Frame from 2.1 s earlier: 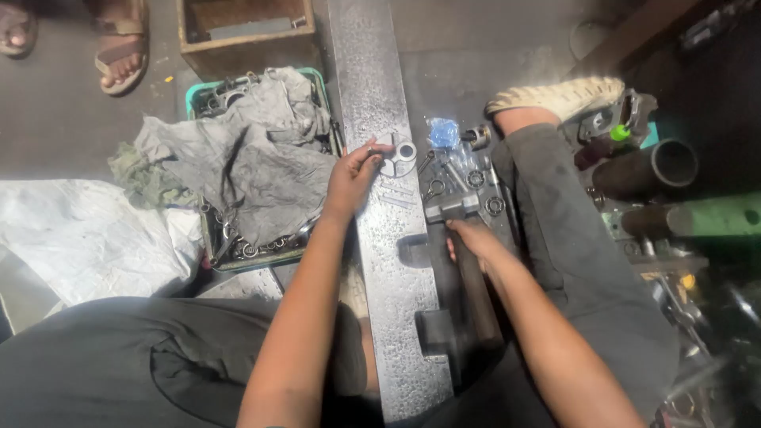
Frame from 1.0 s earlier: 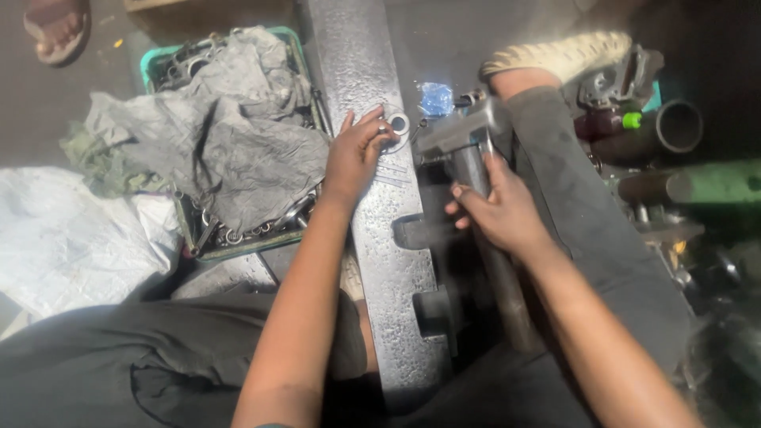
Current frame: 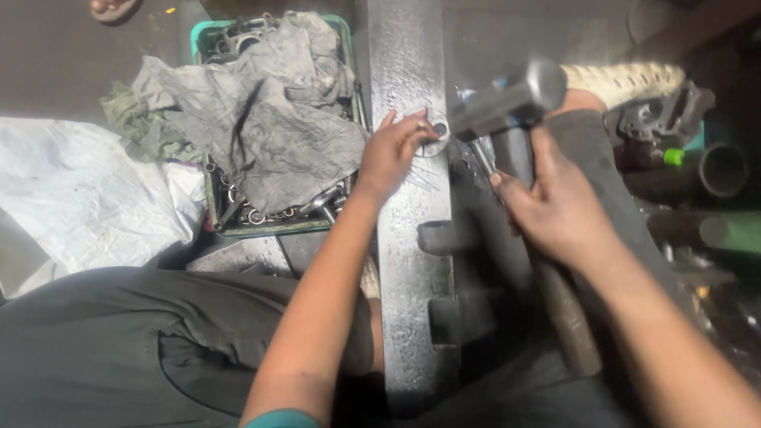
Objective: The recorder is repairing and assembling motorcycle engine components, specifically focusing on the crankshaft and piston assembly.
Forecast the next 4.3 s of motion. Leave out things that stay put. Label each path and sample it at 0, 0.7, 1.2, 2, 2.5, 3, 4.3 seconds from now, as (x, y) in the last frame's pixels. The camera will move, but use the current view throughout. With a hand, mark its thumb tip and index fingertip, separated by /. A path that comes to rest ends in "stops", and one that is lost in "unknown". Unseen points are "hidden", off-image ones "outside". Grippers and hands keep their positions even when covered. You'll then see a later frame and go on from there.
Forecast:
wooden-handled hammer: (529, 196) (486, 245) (490, 252) (493, 259) (496, 264) (495, 265) (494, 192)
small steel punch: (421, 131) hidden hidden (435, 133) (383, 135) (415, 152) hidden
left hand: (423, 133)/(434, 133) (419, 207)/(415, 198) (411, 182)/(417, 177) (438, 139)/(444, 108) (383, 133)/(389, 120) (415, 161)/(430, 156) (416, 152)/(430, 139)
right hand: (493, 178)/(511, 125) (465, 214)/(465, 214) (470, 215)/(470, 219) (471, 230)/(471, 226) (472, 233)/(474, 226) (475, 234)/(477, 227) (464, 177)/(490, 140)

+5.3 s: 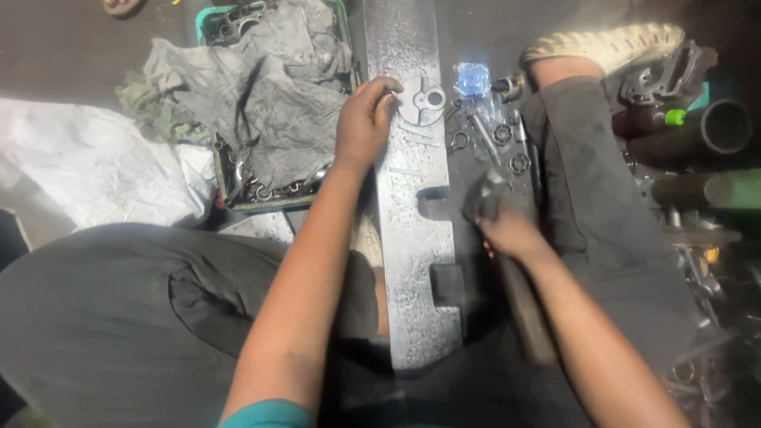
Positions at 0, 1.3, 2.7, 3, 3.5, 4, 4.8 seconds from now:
wooden-handled hammer: (509, 256) (496, 238) (503, 246) (502, 246) (507, 240) (491, 133) (498, 154)
small steel punch: (391, 94) (426, 95) (417, 106) (418, 110) (424, 110) hidden hidden
left hand: (389, 97)/(396, 88) (423, 88)/(423, 76) (417, 118)/(426, 114) (421, 119)/(429, 120) (422, 117)/(433, 116) (419, 116)/(430, 108) (415, 113)/(424, 98)
right hand: (481, 220)/(489, 207) (473, 210)/(470, 202) (476, 213)/(479, 202) (476, 212)/(480, 203) (478, 200)/(485, 191) (454, 122)/(472, 80) (455, 133)/(481, 104)

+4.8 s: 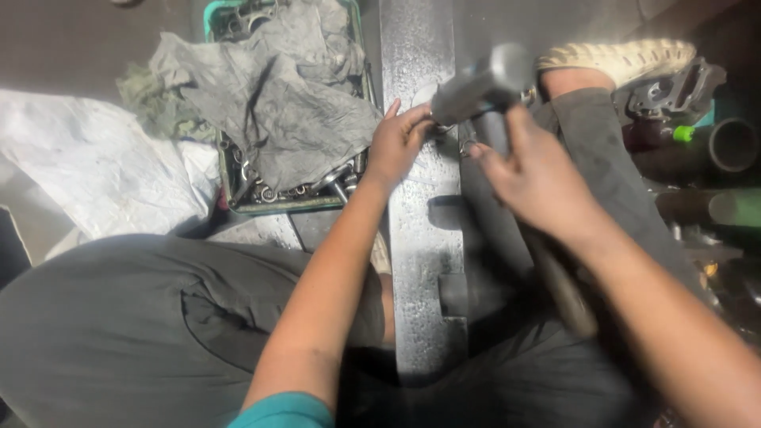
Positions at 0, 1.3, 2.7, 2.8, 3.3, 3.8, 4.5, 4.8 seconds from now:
wooden-handled hammer: (514, 172) (505, 255) (508, 260) (507, 260) (518, 260) (539, 167) (532, 172) (518, 274)
left hand: (425, 119)/(435, 105) (449, 150)/(449, 147) (431, 121)/(443, 122) (433, 120)/(445, 123) (441, 121)/(448, 124) (434, 118)/(445, 111) (435, 119)/(450, 107) (427, 105)/(435, 99)
right hand: (473, 147)/(500, 120) (475, 214)/(479, 208) (478, 218)/(484, 208) (478, 218)/(485, 208) (482, 214)/(494, 206) (486, 143)/(519, 115) (480, 140)/(506, 110) (488, 230)/(500, 208)

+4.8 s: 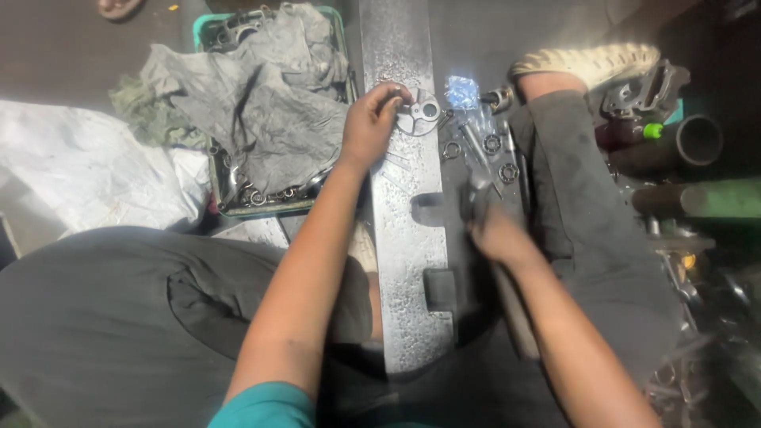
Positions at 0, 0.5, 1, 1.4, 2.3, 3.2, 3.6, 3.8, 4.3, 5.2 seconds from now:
wooden-handled hammer: (499, 256) (486, 245) (492, 252) (470, 288) stops
bunch of small steel pins: (398, 166) (409, 168) (420, 170) (451, 173) hidden hidden hidden hidden hidden hidden
large grey rag: (262, 101) (262, 101) (262, 101) (262, 101) (262, 101) (262, 101) (262, 101) (262, 101) (289, 126) (657, 165)
left hand: (404, 99)/(411, 93) (406, 181)/(410, 182) (407, 169)/(409, 159) (438, 172)/(446, 159) outside (546, 217)/(560, 196) (439, 140)/(449, 103) (414, 155)/(417, 100) (285, 136)/(276, 107) (687, 217)/(652, 217)
right hand: (474, 218)/(484, 197) (461, 212)/(478, 194) (468, 206)/(477, 207) (483, 158)/(460, 158) outside outside (691, 395)/(689, 369) (474, 120)/(491, 86) (431, 139)/(451, 121) (605, 193)/(584, 176)

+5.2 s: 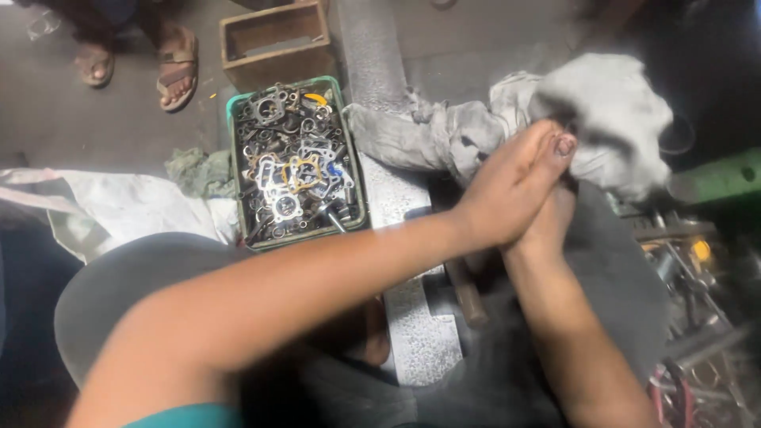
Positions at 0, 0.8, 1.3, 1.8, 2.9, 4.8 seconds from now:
large grey rag: (559, 125) (616, 90) (551, 123) (525, 99) (556, 141) hidden
left hand: (565, 144)/(560, 162) (576, 90)/(573, 66) (522, 37)/outside (529, 105)/(551, 74) (526, 129)/(533, 101) (90, 353)/(81, 355)
right hand: (522, 152)/(518, 151) (539, 158)/(557, 109) (508, 130)/(530, 95) (552, 145)/(517, 91) (527, 115)/(504, 84) outside

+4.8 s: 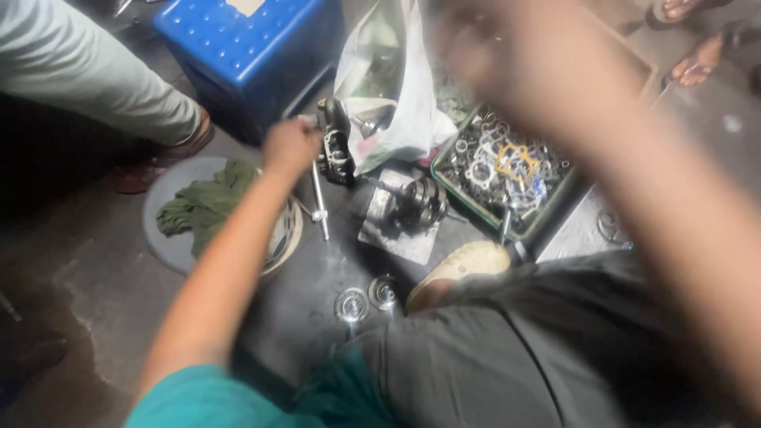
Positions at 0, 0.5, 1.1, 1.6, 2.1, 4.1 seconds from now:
large grey rag: hidden hidden (675, 352) (675, 352) (675, 352) (647, 154)
dark crankshaft with bearing: (335, 140) (375, 159) outside hidden hidden hidden
left hand: (320, 135)/(311, 127) (390, 168)/(360, 150) (731, 179)/outside outside outside (756, 168)/(701, 132)
right hand: (453, 46)/(453, 22) (467, 151)/(468, 132) outside unknown

